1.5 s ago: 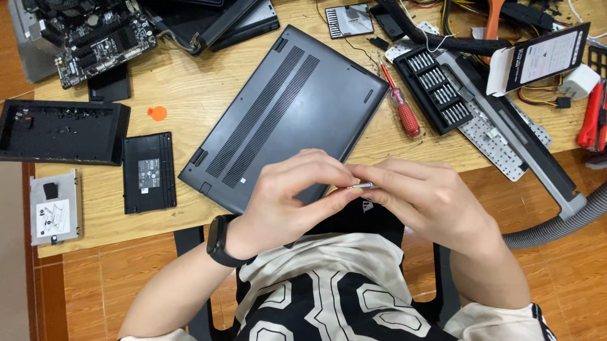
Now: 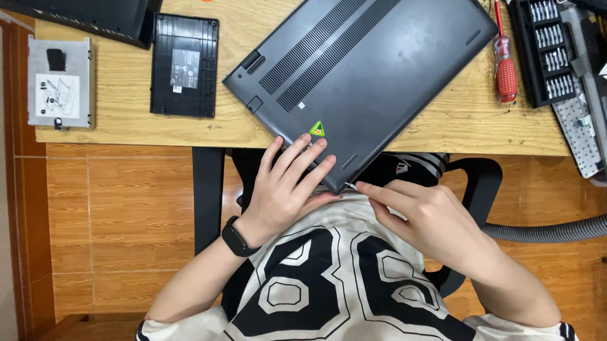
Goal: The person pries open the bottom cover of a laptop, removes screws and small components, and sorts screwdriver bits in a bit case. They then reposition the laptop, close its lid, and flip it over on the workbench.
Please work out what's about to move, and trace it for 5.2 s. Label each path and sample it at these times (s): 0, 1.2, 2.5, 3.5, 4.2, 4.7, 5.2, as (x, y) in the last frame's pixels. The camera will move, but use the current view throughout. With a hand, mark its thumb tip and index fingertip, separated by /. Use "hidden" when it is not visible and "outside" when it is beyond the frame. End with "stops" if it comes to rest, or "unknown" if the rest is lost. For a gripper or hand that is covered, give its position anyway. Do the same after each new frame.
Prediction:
dark gray laptop: (360, 64) (355, 71) (321, 56) stops
silver precision screwdriver: (368, 193) (359, 196) (514, 120) (543, 85) (554, 100) stops
small screwdriver bit: (348, 185) (346, 188) (506, 79) (540, 51) (535, 57) hidden hidden
left hand: (335, 196)/(330, 157) (334, 198)/(337, 167) (509, 64)/(509, 62) (517, 57)/(549, 32) (522, 58)/(544, 35) (521, 54)/(550, 33) (530, 57)/(544, 31)
right hand: (374, 206)/(360, 183) (365, 201)/(377, 203) (491, 116)/(509, 89) (527, 84)/(541, 64) (528, 94)/(540, 72) (524, 99)/(540, 74) (529, 97)/(542, 71)

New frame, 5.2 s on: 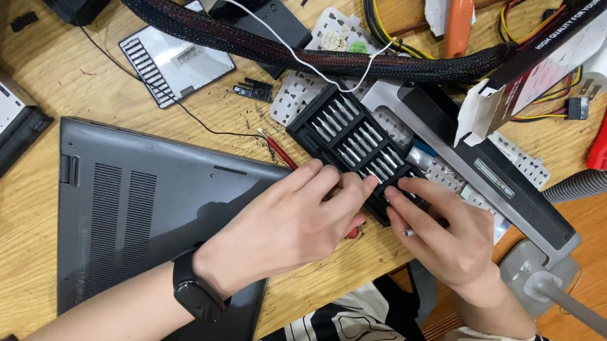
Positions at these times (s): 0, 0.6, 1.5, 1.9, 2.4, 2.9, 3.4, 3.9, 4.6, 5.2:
silver precision screwdriver: (411, 232) (403, 229) (398, 217) (403, 227) (395, 221) (396, 220) (394, 216) (384, 211) (377, 195) (413, 291)
left hand: (354, 221)/(363, 174) (335, 223)/(360, 177) (307, 200)/(332, 164) (307, 200)/(329, 166) (311, 200)/(325, 165) (309, 202)/(323, 166) (308, 186)/(321, 150) (313, 179)/(328, 141) (318, 186)/(326, 157) (357, 340)/(367, 320)
right hand: (392, 206)/(390, 190) (382, 219)/(387, 189) (380, 200)/(375, 176) (383, 207)/(377, 186) (376, 206)/(363, 180) (375, 199)/(365, 175) (371, 199)/(361, 169) (365, 197)/(355, 165) (354, 174)/(358, 159) (391, 292)/(369, 250)

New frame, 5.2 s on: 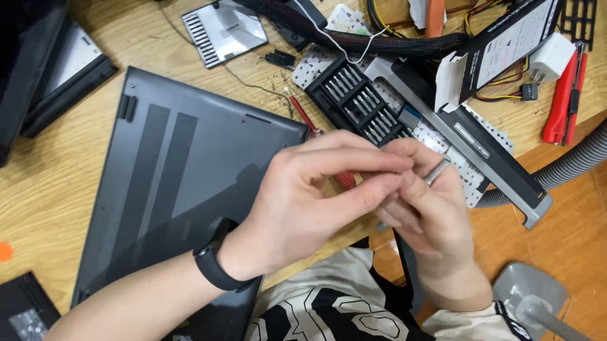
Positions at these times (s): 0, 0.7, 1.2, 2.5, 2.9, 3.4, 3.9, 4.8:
silver precision screwdriver: (429, 178) (441, 282) (444, 317) (376, 293) (340, 290) (339, 335) outside outside
small screwdriver bit: hidden hidden hidden (331, 299) (289, 299) (285, 338) outside outside
left hand: (389, 188)/(396, 169) outside/(428, 328) outside outside (278, 340)/(281, 328) outside outside outside
right hand: (410, 176)/(388, 157) (431, 290)/(400, 252) (418, 325)/(402, 285) (334, 278)/(338, 271) (299, 283)/(297, 274) (297, 321)/(301, 316) (290, 332)/(296, 330) (299, 330)/(295, 316)

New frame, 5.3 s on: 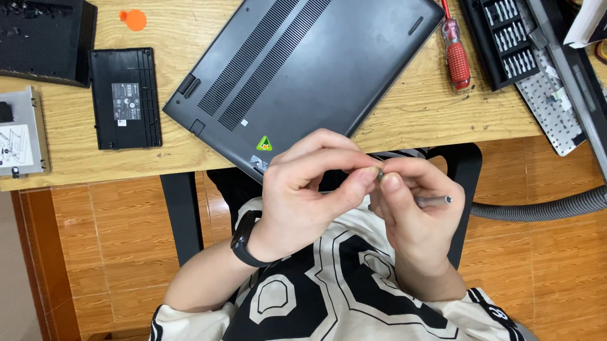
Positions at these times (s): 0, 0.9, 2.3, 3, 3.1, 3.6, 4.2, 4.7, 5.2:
dark gray laptop: (302, 69) (302, 69) (302, 69) (302, 69) (302, 69) (314, 57) (299, 34) (311, 26) (307, 28)
silver precision screwdriver: (429, 201) (430, 200) (393, 190) (431, 85) (432, 78) (428, 109) (311, 118) (313, 110) (326, 104)
small screwdriver bit: (380, 173) (384, 165) (372, 172) (425, 68) (431, 57) (414, 82) (286, 112) (292, 104) (306, 98)
left hand: (369, 176)/(371, 161) (370, 172)/(375, 157) (358, 172)/(359, 159) (221, 181)/(251, 183) (247, 171)/(274, 167) (261, 161)/(276, 166) (235, 132)/(234, 120) (239, 127)/(204, 89) (238, 128)/(212, 88)
right hand: (391, 176)/(384, 167) (385, 175)/(385, 166) (362, 175)/(356, 145) (424, 89)/(416, 68) (426, 92)/(423, 54) (419, 110)/(412, 93) (305, 139)/(283, 116) (310, 128)/(294, 109) (341, 125)/(305, 106)

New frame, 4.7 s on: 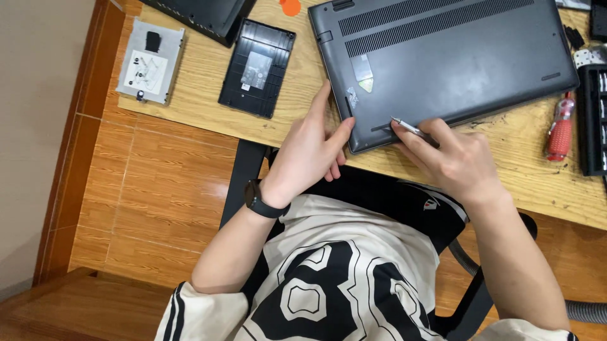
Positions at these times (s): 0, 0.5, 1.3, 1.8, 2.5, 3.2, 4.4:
dark gray laptop: (441, 59) (442, 59) (417, 51) (392, 72) (409, 65) (446, 65) (445, 69)
silver precision screwdriver: (413, 130) (428, 129) (572, 97) (563, 70) (558, 71) outside (409, 157)
small screwdriver bit: (394, 118) (411, 118) (586, 69) (575, 40) (563, 47) outside (377, 146)
left hand: (352, 122)/(324, 78) (345, 123)/(334, 80) (454, 118)/(465, 98) (439, 141)/(460, 106) (325, 141)/(319, 101) (348, 147)/(351, 134) (355, 147)/(337, 112)
right hand: (400, 145)/(397, 123) (431, 152)/(410, 124) (561, 102)/(553, 99) (548, 72)/(535, 73) (540, 75)/(534, 60) (595, 74)/(592, 64) (403, 161)/(402, 150)

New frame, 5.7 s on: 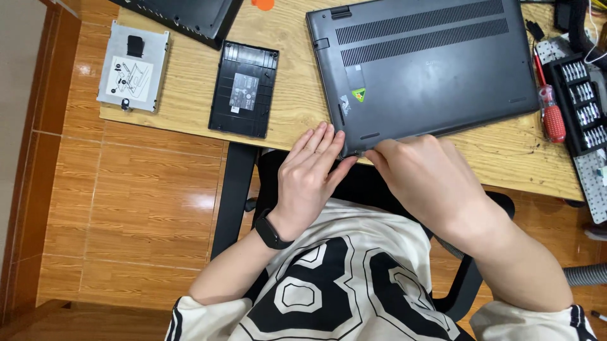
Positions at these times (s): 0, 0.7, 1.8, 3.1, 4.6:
dark gray laptop: (421, 72) (417, 69) (410, 69) (407, 67) (421, 58)
left hand: (350, 157)/(339, 131) (350, 157)/(341, 131) (348, 157)/(340, 133) (349, 155)/(340, 131) (348, 148)/(355, 132)
right hand: (369, 156)/(388, 164) (371, 163)/(386, 168) (374, 162)/(390, 172) (390, 170)/(387, 162) (415, 138)/(408, 78)

